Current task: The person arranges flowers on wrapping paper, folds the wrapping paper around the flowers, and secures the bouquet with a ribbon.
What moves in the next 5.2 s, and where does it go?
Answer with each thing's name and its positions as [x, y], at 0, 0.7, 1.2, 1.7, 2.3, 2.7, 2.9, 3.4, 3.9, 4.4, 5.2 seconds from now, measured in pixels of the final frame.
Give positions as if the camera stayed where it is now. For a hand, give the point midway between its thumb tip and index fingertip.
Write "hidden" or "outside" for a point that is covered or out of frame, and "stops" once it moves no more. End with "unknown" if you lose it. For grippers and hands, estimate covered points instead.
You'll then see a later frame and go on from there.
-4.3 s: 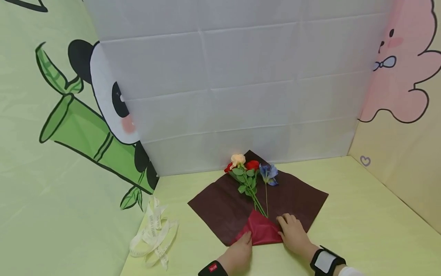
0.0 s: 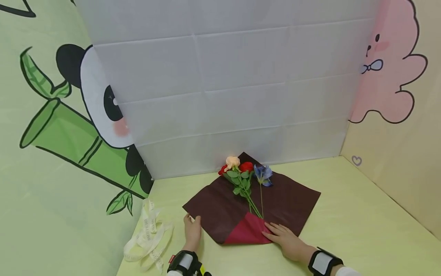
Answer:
red and dark brown wrapping paper: [252, 202] [252, 202] [252, 203] [250, 204] [252, 208] [252, 207] [253, 207] [257, 206] [266, 204] [264, 200] [265, 200]
left hand: [188, 214] [194, 215] [203, 218] [201, 223] [198, 220] [200, 214] [207, 215] [214, 197] [235, 187] [241, 210] [256, 228]
right hand: [264, 237] [264, 237] [259, 236] [259, 238] [258, 242] [258, 243] [258, 243] [257, 246] [257, 248] [259, 246] [260, 241]

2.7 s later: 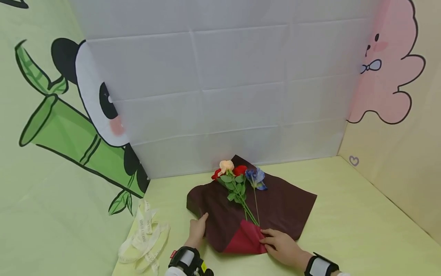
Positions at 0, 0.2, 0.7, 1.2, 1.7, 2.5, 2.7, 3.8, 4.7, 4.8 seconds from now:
red and dark brown wrapping paper: [249, 208] [250, 207] [254, 207] [263, 204] stops
left hand: [197, 215] [204, 215] [211, 197] [232, 187] [238, 211] [253, 229] [254, 229] [246, 225] [241, 220] [246, 225]

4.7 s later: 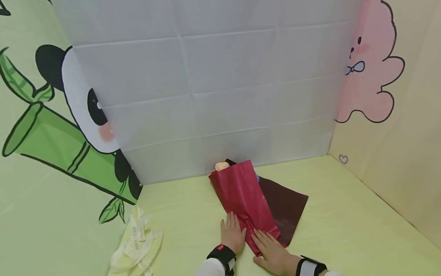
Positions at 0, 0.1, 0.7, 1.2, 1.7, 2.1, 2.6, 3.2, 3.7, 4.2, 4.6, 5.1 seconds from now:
red and dark brown wrapping paper: [254, 203] [254, 204] [254, 204] [254, 204] [254, 204] [254, 203] [251, 201] [242, 201] stops
left hand: [235, 222] [241, 226] [250, 236] [252, 238] [255, 240] [258, 243] [258, 245] [257, 246] [251, 240] [255, 246] [251, 236] [251, 235]
right hand: [245, 246] [245, 245] [250, 240] [256, 236] [278, 230] [282, 228] [267, 225] [243, 231] [242, 226] unknown

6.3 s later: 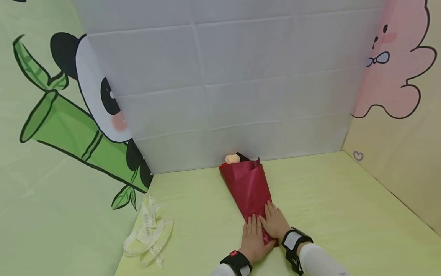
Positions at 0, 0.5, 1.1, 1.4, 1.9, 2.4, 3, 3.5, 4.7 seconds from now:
left hand: [260, 229] [260, 229] [261, 230] [261, 229] [260, 232] [260, 233] [261, 234] [262, 237] [239, 218]
right hand: [256, 211] [256, 209] [258, 209] [256, 210] [252, 206] [251, 206] [239, 215] [236, 217] [242, 224]

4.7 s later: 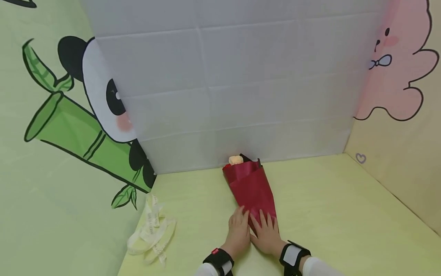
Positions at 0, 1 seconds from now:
right hand: [243, 225] [256, 209]

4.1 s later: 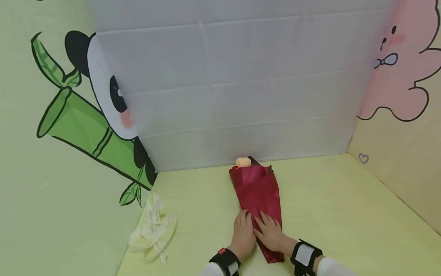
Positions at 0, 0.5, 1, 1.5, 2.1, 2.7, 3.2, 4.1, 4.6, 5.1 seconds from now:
red and dark brown wrapping paper: [259, 200] [257, 203] [256, 205] [256, 205] [284, 194] [321, 187] [348, 189] stops
bunch of artificial flowers: [243, 162] [239, 168] [239, 170] [239, 170] [267, 158] [293, 155] [326, 152] stops
left hand: [246, 221] [256, 207] [256, 210] [250, 204] [245, 221] [246, 221] unknown
right hand: [246, 224] [246, 239] [245, 246] [245, 240] [275, 220] [312, 211] [331, 204] [312, 207] [322, 208] unknown

